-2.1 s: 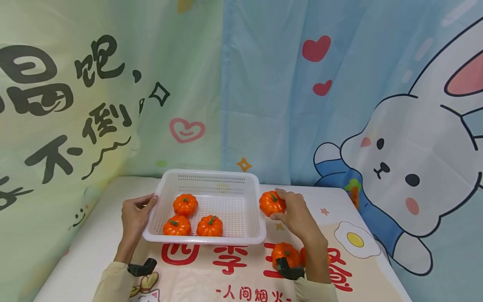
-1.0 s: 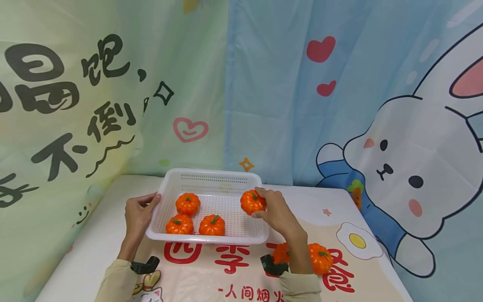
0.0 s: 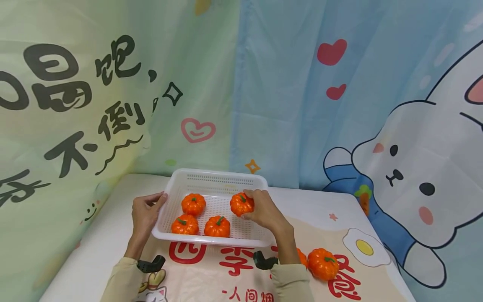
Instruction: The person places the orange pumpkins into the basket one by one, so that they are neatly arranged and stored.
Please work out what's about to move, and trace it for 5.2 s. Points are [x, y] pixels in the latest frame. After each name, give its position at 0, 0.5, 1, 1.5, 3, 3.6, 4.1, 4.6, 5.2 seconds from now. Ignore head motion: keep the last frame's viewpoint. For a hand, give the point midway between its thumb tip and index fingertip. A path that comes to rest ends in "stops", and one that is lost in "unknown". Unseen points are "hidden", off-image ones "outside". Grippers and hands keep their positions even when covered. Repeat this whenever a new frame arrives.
orange pumpkin: [242, 205] [236, 201] [231, 199] [229, 198] [222, 201] [221, 203] stops
right hand: [245, 203] [239, 201] [236, 199] [233, 198] [228, 196] [227, 198] stops

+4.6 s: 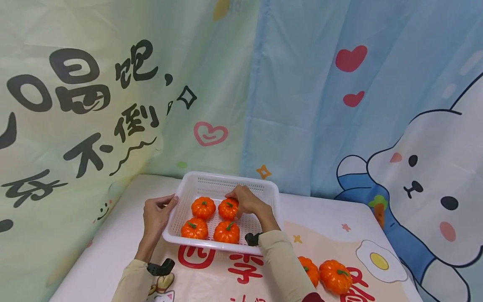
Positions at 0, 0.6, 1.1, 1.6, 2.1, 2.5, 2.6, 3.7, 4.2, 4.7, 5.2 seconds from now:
right hand: [235, 206] [235, 204] [240, 200] [246, 199] [261, 203] [273, 208] [278, 209] [300, 242] [304, 250] [305, 261] [306, 267]

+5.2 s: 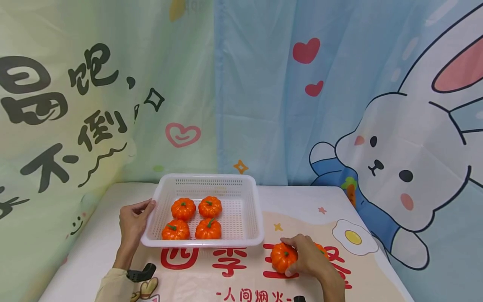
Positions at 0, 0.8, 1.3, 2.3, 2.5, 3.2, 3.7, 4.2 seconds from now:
orange pumpkin: [285, 258] [284, 256] [284, 252] [286, 241] [285, 238] [283, 229] [274, 224] [268, 220]
right hand: [286, 252] [285, 251] [286, 248] [288, 238] [287, 236] [285, 227] [278, 224] [272, 219]

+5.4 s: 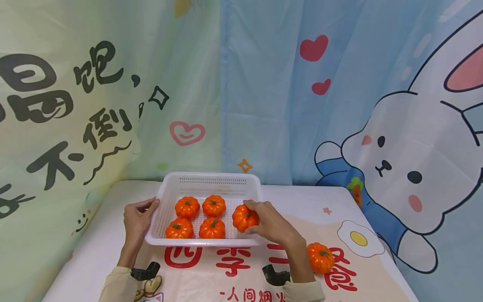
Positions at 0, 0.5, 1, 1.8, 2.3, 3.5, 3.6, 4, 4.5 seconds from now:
orange pumpkin: [246, 218] [242, 222] [242, 226] [238, 229] stops
right hand: [248, 215] [246, 220] [245, 222] [243, 225] [242, 226] [242, 228] [242, 228] [242, 227] [243, 224]

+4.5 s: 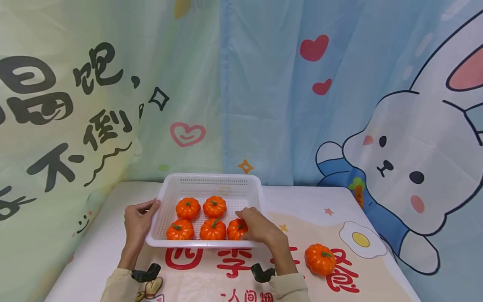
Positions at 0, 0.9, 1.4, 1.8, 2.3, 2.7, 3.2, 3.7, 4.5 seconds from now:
orange pumpkin: [320, 259] [320, 259] [320, 259] [320, 259] [320, 259] [320, 259] [319, 259] [319, 259] [313, 244]
right hand: [244, 225] [266, 215] [292, 224] [304, 232] [313, 241] [316, 246] [317, 251] [318, 251] [312, 239]

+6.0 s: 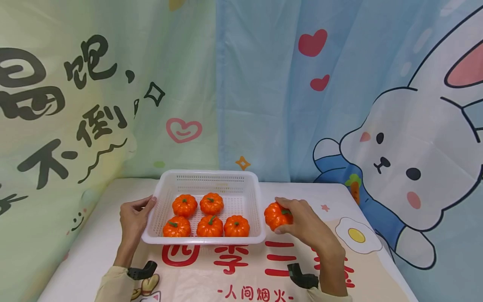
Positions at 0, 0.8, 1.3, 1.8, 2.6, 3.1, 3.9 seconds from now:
orange pumpkin: [278, 217] [264, 210] [252, 205] [246, 202] [241, 199] stops
right hand: [280, 213] [264, 206] [254, 203] [246, 201] [241, 197] stops

